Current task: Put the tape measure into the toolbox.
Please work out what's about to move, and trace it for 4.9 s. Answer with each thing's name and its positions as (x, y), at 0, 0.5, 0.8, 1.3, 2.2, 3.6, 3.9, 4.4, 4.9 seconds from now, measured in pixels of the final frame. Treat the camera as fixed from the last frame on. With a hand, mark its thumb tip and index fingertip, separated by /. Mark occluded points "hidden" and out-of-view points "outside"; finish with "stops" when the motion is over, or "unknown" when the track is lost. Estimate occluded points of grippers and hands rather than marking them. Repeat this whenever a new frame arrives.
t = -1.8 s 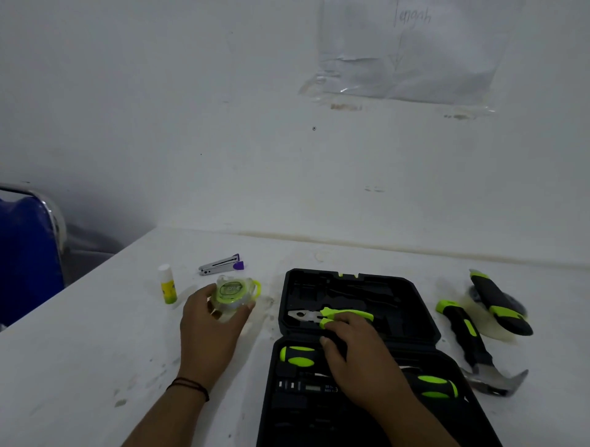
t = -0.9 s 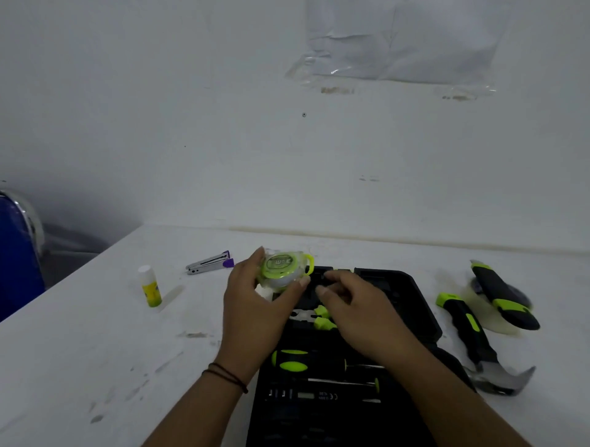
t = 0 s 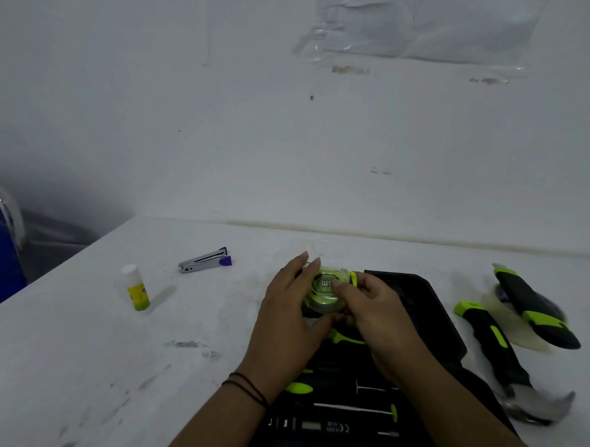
green and clear tape measure: (327, 289) (316, 268) (317, 283) (358, 276) (303, 285) stops
left hand: (335, 311)/(324, 252) (318, 270)/(331, 274) (308, 271)/(310, 295) (283, 286)/(292, 273) (281, 291)/(294, 268) (285, 295)/(302, 276) (286, 295)/(297, 276) (288, 295)/(297, 276) (270, 291)/(274, 277)
right hand: (335, 282)/(329, 277) (335, 282)/(323, 255) (303, 309)/(316, 261) (343, 281)/(360, 254) (298, 292)/(294, 258) (301, 295)/(310, 274) (309, 289)/(308, 281) (316, 300)/(312, 270) (373, 354)/(367, 319)

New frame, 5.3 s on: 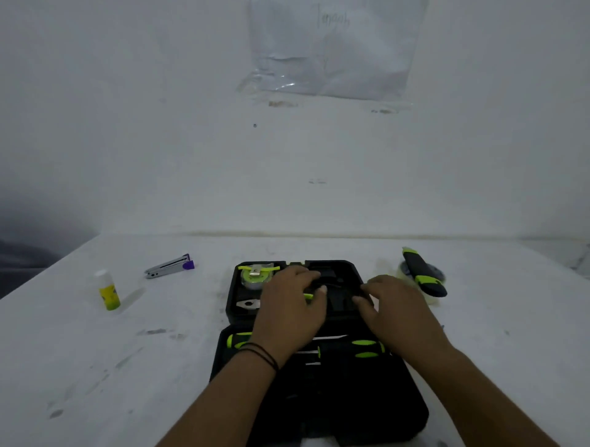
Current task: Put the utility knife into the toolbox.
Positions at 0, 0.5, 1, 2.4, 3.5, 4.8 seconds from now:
green and black utility knife: (423, 273) (419, 270) (420, 273) (302, 289) (282, 321) (289, 383)
left hand: (325, 284)/(321, 272) (326, 310)/(324, 297) (316, 301)/(317, 288) (296, 276)/(314, 276) (278, 345)/(268, 284) (268, 373)/(268, 370)
right hand: (355, 295)/(361, 295) (412, 282)/(416, 270) (415, 282)/(427, 269) (301, 313)/(312, 283) (295, 327)/(294, 297) (297, 396)/(280, 378)

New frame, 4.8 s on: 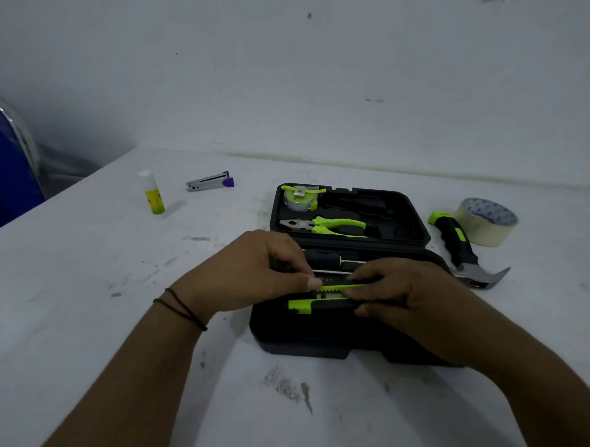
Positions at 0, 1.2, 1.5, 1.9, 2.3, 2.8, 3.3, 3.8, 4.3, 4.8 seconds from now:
green and black utility knife: (336, 299) (335, 317) (341, 317) (340, 317) (342, 313) (346, 310) (339, 319) stops
left hand: (322, 283)/(321, 281) (322, 314)/(325, 301) (329, 318)/(329, 294) (328, 317)/(331, 299) (330, 316)/(334, 298) (340, 329)/(341, 291) (335, 320)/(341, 289) (335, 320)/(335, 299) (336, 319)/(315, 306) (337, 314)/(310, 306)
right hand: (349, 309)/(331, 291) (356, 301)/(357, 310) (355, 291)/(360, 304) (358, 307)/(358, 307) (359, 318)/(351, 291) (361, 324)/(349, 289) (360, 299)/(365, 307) (361, 296)/(359, 303) (353, 296)/(369, 301) (354, 298)/(365, 299)

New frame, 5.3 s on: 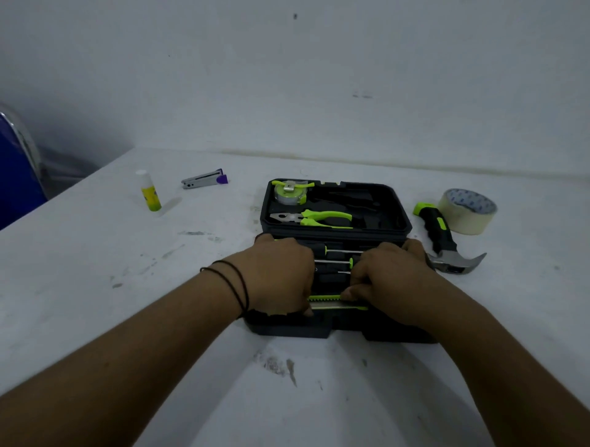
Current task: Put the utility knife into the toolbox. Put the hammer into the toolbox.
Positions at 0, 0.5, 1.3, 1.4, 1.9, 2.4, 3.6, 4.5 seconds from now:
green and black utility knife: (326, 304) (326, 304) (320, 302) (321, 300) (316, 320) stops
green and black claw hammer: (442, 239) (442, 239) (442, 239) (442, 239) (441, 233) (441, 235) (446, 223) (422, 196)
left hand: (321, 302)/(298, 294) (304, 307)/(309, 282) (319, 279)/(297, 283) (339, 250)/(320, 260) (376, 239)/(370, 227) (372, 240)/(369, 222) (347, 208)/(347, 200) (293, 200)/(301, 179)
right hand: (336, 286)/(350, 290) (368, 291)/(364, 280) (354, 285)/(351, 270) (362, 278)/(357, 264) (444, 228)/(448, 233) (429, 235)/(443, 244) (442, 232)/(449, 242) (420, 206)/(417, 183)

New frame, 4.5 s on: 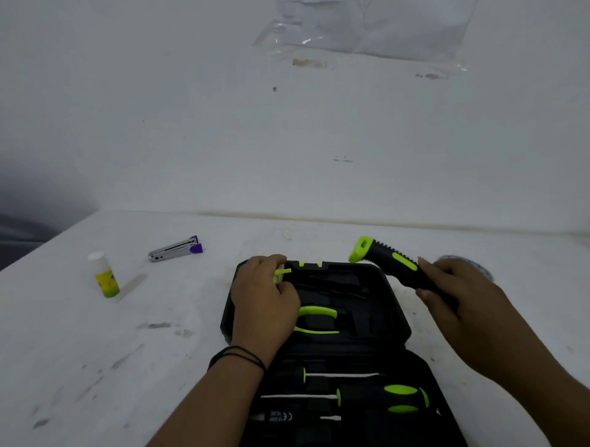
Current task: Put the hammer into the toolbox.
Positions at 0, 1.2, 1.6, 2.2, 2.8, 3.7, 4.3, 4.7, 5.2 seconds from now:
green and black claw hammer: (419, 277) (334, 279) (333, 282) (332, 286) (339, 288) (342, 293) stops
left hand: (277, 283)/(286, 257) (294, 286)/(305, 256) (298, 291)/(310, 263) (315, 294)/(313, 281) (311, 295)/(311, 276) (317, 298)/(309, 274) (323, 300)/(312, 280) stops
right hand: (421, 292)/(413, 264) (346, 284)/(334, 262) (343, 288)/(333, 265) (343, 291)/(330, 269) (353, 283)/(354, 265) (390, 306)/(375, 295) (372, 300)/(369, 296) stops

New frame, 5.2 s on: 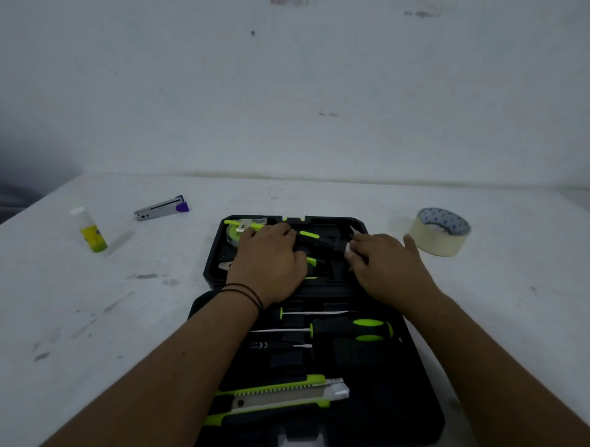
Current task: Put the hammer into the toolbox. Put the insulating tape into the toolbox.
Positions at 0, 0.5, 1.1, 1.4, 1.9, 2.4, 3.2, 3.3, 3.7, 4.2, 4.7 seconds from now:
small black insulating tape roll: hidden hidden hidden hidden hidden hidden hidden (432, 220) (431, 207) (423, 292) (383, 298)
left hand: (301, 247)/(294, 233) (306, 248)/(294, 234) (304, 248)/(293, 232) (305, 245)/(295, 230) (356, 250)/(344, 225) (357, 249)/(344, 223) (356, 250)/(342, 224) (356, 250)/(342, 225) (353, 251)/(338, 238) (354, 328)/(339, 289) (340, 315)/(328, 283)
right hand: (349, 249)/(346, 247) (347, 240)/(340, 238) (358, 256)/(358, 256) (378, 257)/(370, 240) (397, 256)/(395, 251) (436, 219)/(436, 222) (429, 215)/(445, 223) (427, 211)/(446, 223) (437, 203)/(442, 211) (411, 297)/(407, 252) (370, 308)/(379, 261)

